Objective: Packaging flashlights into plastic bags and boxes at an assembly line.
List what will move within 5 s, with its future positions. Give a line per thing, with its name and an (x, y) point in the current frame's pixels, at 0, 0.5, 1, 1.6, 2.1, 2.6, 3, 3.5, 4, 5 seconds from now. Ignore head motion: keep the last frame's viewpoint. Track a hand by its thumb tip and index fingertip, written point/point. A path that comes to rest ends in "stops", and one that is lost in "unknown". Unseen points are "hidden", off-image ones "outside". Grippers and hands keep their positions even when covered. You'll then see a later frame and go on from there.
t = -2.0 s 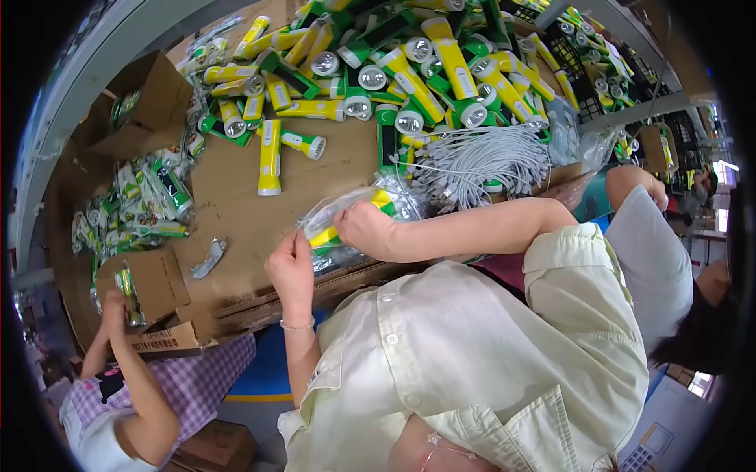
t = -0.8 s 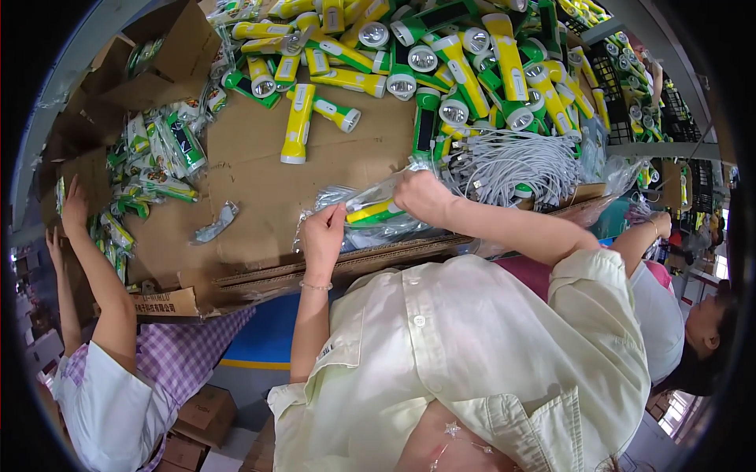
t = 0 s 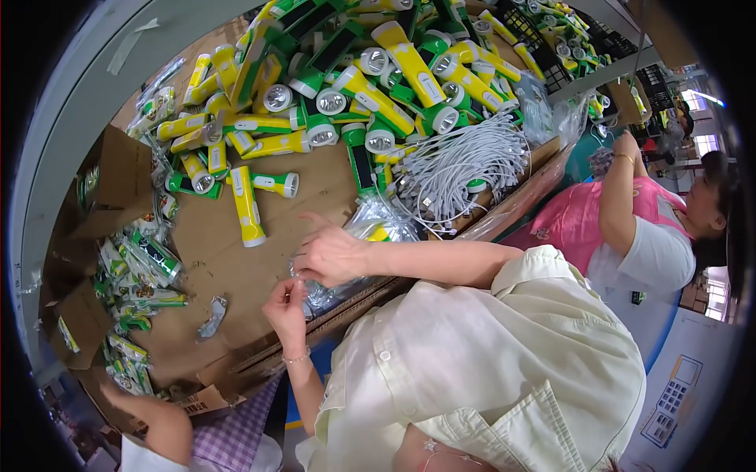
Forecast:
yellow and green flashlight: (364, 242) (199, 274) (158, 270) stops
clear plastic bag: (360, 242) (194, 275) (156, 272) stops
stack of clear plastic bags: (360, 250) (360, 250) (361, 257) (328, 276) (313, 286) (311, 288) (302, 292) (304, 293) stops
bundle of white cables: (463, 169) (463, 169) (444, 174) (437, 195) (407, 221) (416, 223) stops
left hand: (297, 282)/(298, 281) (145, 291)/(145, 289) (323, 264)/(304, 238) (306, 289)/(299, 264) (294, 295)/(280, 260) (299, 294)/(269, 276) (294, 291)/(277, 280) (300, 288)/(293, 285) (293, 290)/(290, 286) (285, 298)/(283, 297)
right hand: (307, 276)/(309, 271) (388, 209)/(372, 173) (483, 172)/(462, 113) (454, 193)/(430, 161) (435, 211)/(410, 183) (316, 269)/(303, 262) (298, 277)/(292, 274) (298, 286)/(294, 283) (300, 288)/(296, 287) (308, 291)/(300, 290)

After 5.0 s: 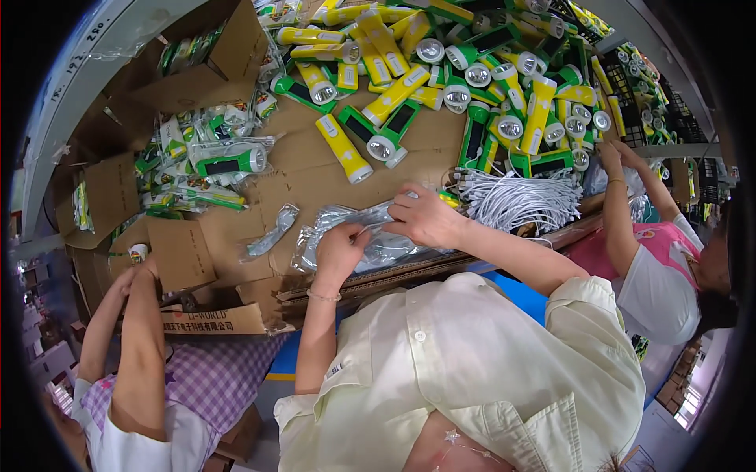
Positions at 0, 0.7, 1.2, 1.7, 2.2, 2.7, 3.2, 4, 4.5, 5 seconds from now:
yellow and green flashlight: (393, 130) (395, 134) (399, 229) (419, 229) (383, 232) (389, 232) (379, 236) (390, 230) (251, 180) (232, 146)
clear plastic bag: (380, 224) (390, 250) (395, 209) (405, 217) (381, 226) (386, 225) (377, 226) (385, 230) (246, 179) (229, 144)
short white cable: hidden hidden hidden hidden (506, 234) (537, 232) (372, 215) hidden hidden hidden
left hand: (369, 234)/(363, 233) (338, 240)/(333, 240) (368, 220)/(366, 217) (370, 235)/(368, 228) (345, 230)/(339, 229) (350, 228)/(345, 233) (350, 226)/(346, 237) (341, 231)/(340, 230) (195, 172)/(198, 174) (243, 165)/(237, 158)
right hand: (403, 233)/(396, 229) (399, 123)/(397, 134) (398, 238)/(389, 210) (395, 235)/(393, 229) (517, 241)/(518, 237) (526, 220)/(526, 218) (401, 224)/(394, 220) (359, 228)/(362, 220) (369, 221)/(369, 210) (386, 233)/(385, 232)

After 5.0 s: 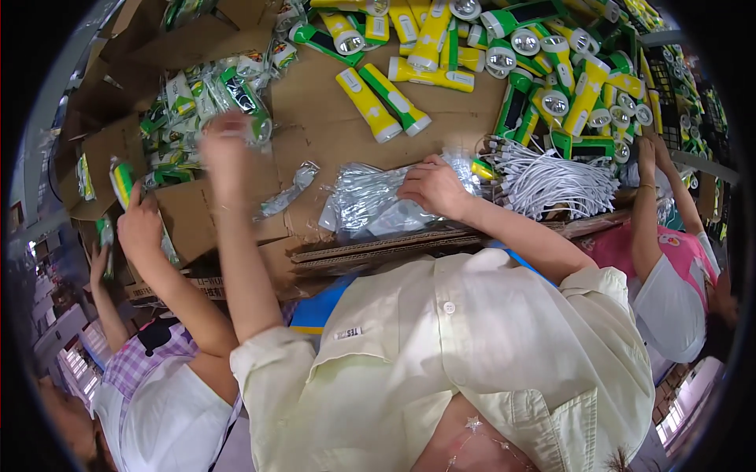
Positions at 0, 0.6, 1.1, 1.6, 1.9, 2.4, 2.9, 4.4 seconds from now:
yellow and green flashlight: (393, 98) (393, 98) (393, 98) (393, 98) (391, 84) (406, 208) (472, 132) (427, 186)
clear plastic bag: (402, 189) (402, 197) (396, 197) (399, 212) (403, 215) (411, 179) (396, 186) (413, 178)
left hand: (249, 124)/(243, 116) (399, 200)/(392, 196) (381, 206)/(374, 202) (331, 218)/(327, 217) (361, 212)/(355, 219) (375, 193)/(373, 182) (338, 183)/(341, 190) (371, 194)/(367, 186)
right hand: (408, 197)/(406, 196) (413, 198)/(409, 193) (430, 204)/(413, 202) (366, 130)/(375, 122) (385, 108)/(387, 102) (417, 204)/(401, 176) (458, 152)/(463, 132) (558, 152)/(556, 143)

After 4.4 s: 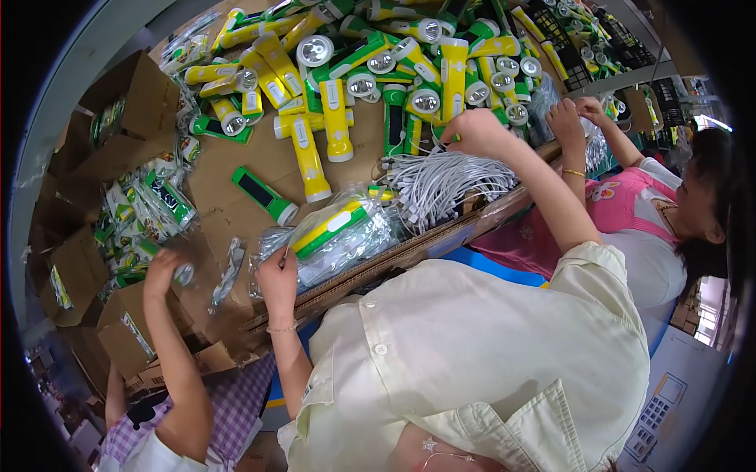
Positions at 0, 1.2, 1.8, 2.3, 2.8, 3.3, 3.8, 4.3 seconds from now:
yellow and green flashlight: (330, 228) (322, 232) (330, 229) (323, 231) (330, 222) (328, 231) (329, 228) (246, 227)
clear plastic bag: (325, 224) (320, 229) (325, 222) (317, 228) (326, 220) (322, 222) (328, 228) (246, 227)
short white cable: (438, 147) (236, 244) (320, 214) hidden hidden hidden hidden hidden
left hand: (290, 250)/(288, 244) (292, 238)/(290, 247) (299, 245)/(303, 242) (300, 251)/(306, 243) (305, 251)/(311, 250) (297, 244)/(306, 251) (293, 248)/(297, 248) (196, 249)/(202, 254)
right hand: (452, 147)/(448, 141) (294, 230)/(290, 223) (357, 207)/(356, 206) (312, 229)/(294, 213) (298, 209)/(298, 203) (337, 213)/(331, 211) (289, 247)/(286, 236) (306, 179)/(301, 170)

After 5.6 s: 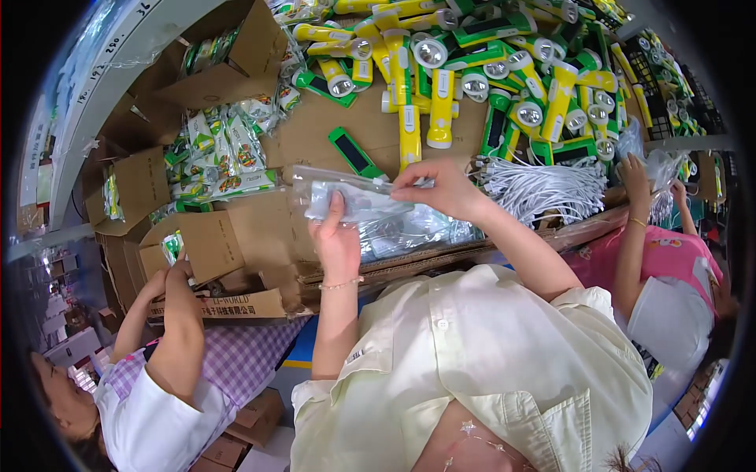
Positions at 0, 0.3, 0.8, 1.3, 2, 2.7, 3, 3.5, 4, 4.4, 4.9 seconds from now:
yellow and green flashlight: (357, 156) (357, 156) (357, 156) (357, 156) (357, 156) (406, 208) (408, 235) (438, 213) (428, 220) (420, 219) (419, 213)
clear plastic bag: (352, 195) (402, 213) (416, 233) (412, 228) (379, 206) (402, 191) (419, 197) (429, 205) (426, 214) (417, 220) (411, 207)
short white cable: hidden hidden hidden hidden hidden hidden hidden hidden (506, 170) (370, 231) (408, 198)
left hand: (331, 195)/(322, 180) (393, 218)/(391, 195) (409, 223)/(402, 216) (390, 232)/(384, 229) (335, 236)/(332, 237) (365, 216)/(363, 215) (376, 217)/(375, 211) (393, 216)/(390, 212) (385, 215)/(379, 214) (386, 211)/(383, 208) (386, 217)/(388, 212)
right hand: (397, 201)/(392, 191) (422, 205)/(420, 198) (422, 222)/(420, 218) (450, 222)/(440, 220) (412, 177)/(409, 171) (398, 220)/(386, 194) (416, 234)/(397, 213) (441, 219)/(439, 213) (514, 164)/(513, 159) (411, 212)/(405, 204) (436, 208)/(434, 196)

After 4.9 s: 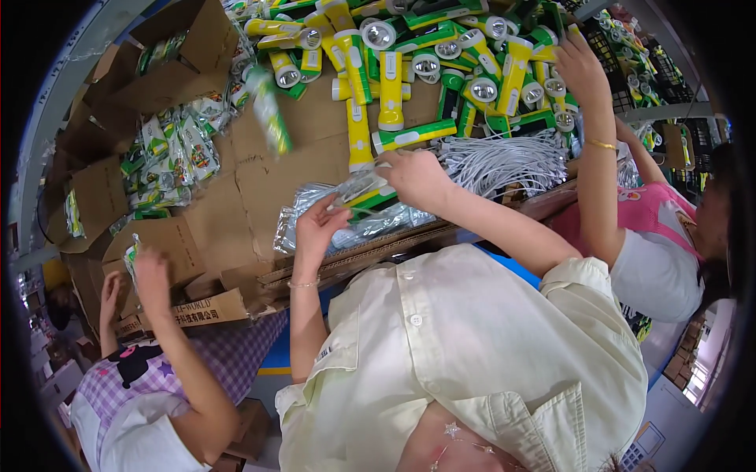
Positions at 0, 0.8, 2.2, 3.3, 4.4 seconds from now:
yellow and green flashlight: (376, 196) (310, 193) (263, 123) stops
clear plastic bag: (366, 190) (305, 193) (260, 120) stops
yellow and green flashlight: (413, 136) (413, 136) (413, 136) (408, 141) (402, 92)
clear plastic bag: hidden hidden (360, 205) (363, 190) (371, 185)
left hand: (342, 205)/(344, 200) (248, 205)/(254, 208) (355, 205)/(348, 203) (322, 209)/(314, 218) (336, 204)/(335, 208)
right hand: (393, 191)/(390, 179) (364, 169)/(364, 164) (365, 202)/(362, 198) (415, 150)/(413, 129) (416, 80)/(388, 80)

